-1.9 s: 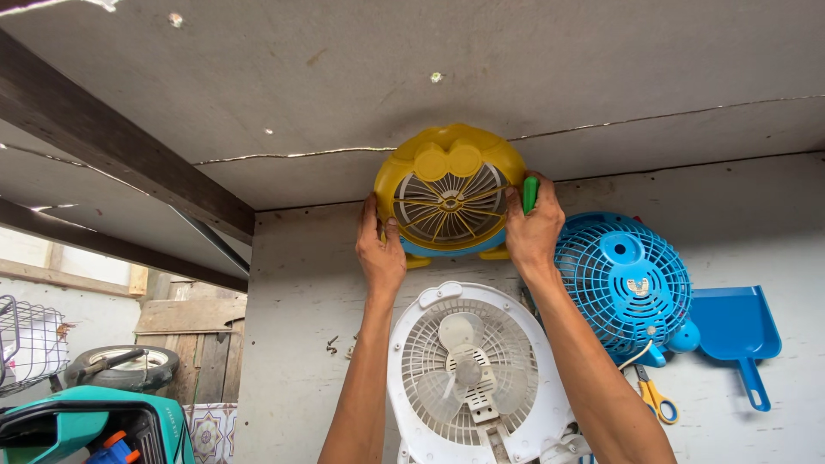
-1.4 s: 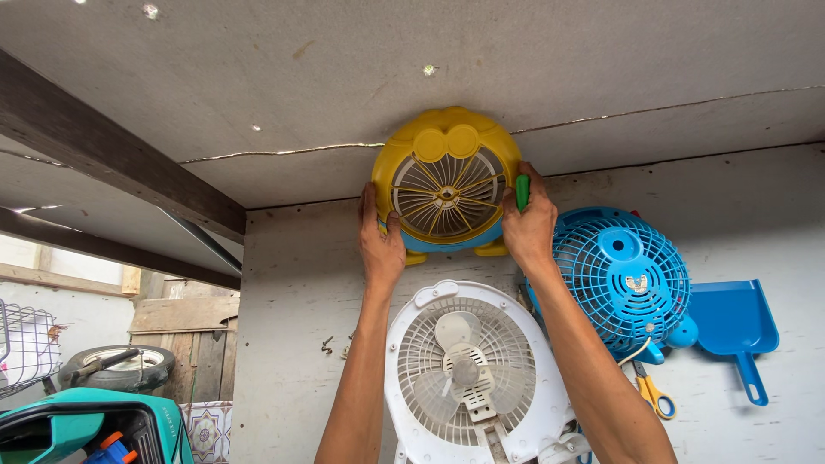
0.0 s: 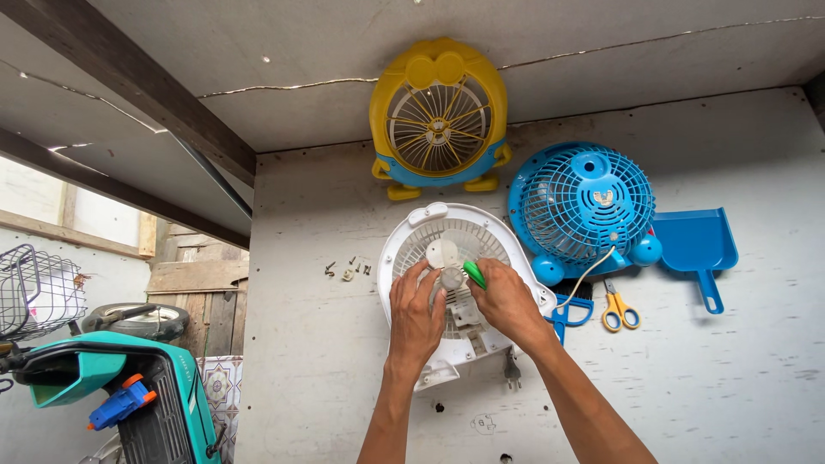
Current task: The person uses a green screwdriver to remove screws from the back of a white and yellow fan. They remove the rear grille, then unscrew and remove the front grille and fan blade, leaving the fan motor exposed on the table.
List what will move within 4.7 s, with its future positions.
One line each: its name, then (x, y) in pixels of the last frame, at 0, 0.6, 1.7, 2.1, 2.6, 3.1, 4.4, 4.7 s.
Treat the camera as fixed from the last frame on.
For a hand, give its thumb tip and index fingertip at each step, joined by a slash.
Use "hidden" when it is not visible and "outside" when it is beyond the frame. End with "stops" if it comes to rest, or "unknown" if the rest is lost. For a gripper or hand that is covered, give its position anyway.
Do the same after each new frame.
green screwdriver: (476, 275) (469, 294) (458, 317) (456, 368) (455, 415) (447, 433) (420, 428) (414, 386)
small white blade retaining ring: hidden hidden (436, 322) (425, 380) (424, 432) (423, 447) (395, 441) (383, 399)
left hand: (442, 291)/(437, 269) (421, 293)/(418, 271) (443, 326)/(442, 309) (436, 375)/(434, 362) (436, 424)/(430, 417) (433, 440)/(426, 428) (412, 418)/(401, 419) (396, 375)/(389, 364)
right hand: (468, 283)/(478, 281) (459, 304)/(469, 306) (452, 325)/(452, 318) (447, 377)/(460, 375) (444, 426)/(463, 428) (443, 445)/(451, 438) (413, 442)/(405, 421) (413, 401)/(398, 367)

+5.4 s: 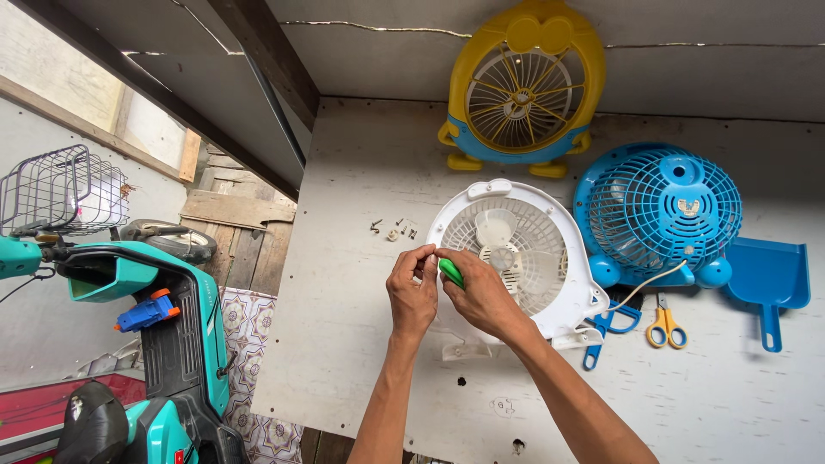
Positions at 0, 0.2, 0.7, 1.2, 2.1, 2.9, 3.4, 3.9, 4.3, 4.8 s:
green screwdriver: (450, 272) (443, 259) (429, 236) (421, 229) (516, 242) (563, 253) (560, 240) (545, 242) (537, 248) (535, 250)
small white blade retaining ring: (418, 277) (411, 264) (400, 247) (401, 249) hidden hidden hidden hidden hidden hidden
left hand: (435, 256)/(434, 247) (426, 245)/(424, 238) (409, 237)/(407, 233) (409, 242)/(407, 234) (506, 277)/(497, 243) (513, 276)/(526, 243) (525, 280)/(511, 236) (542, 259)/(510, 260) (529, 256)/(505, 257) (527, 257)/(505, 258)
right hand: (447, 280)/(437, 252) (438, 265)/(434, 239) (427, 246)/(427, 234) (421, 235)/(422, 225) (506, 250)/(512, 233) (552, 255)/(559, 258) (552, 250)/(567, 222) (541, 250)/(539, 236) (533, 252)/(533, 249) (526, 256)/(531, 252)

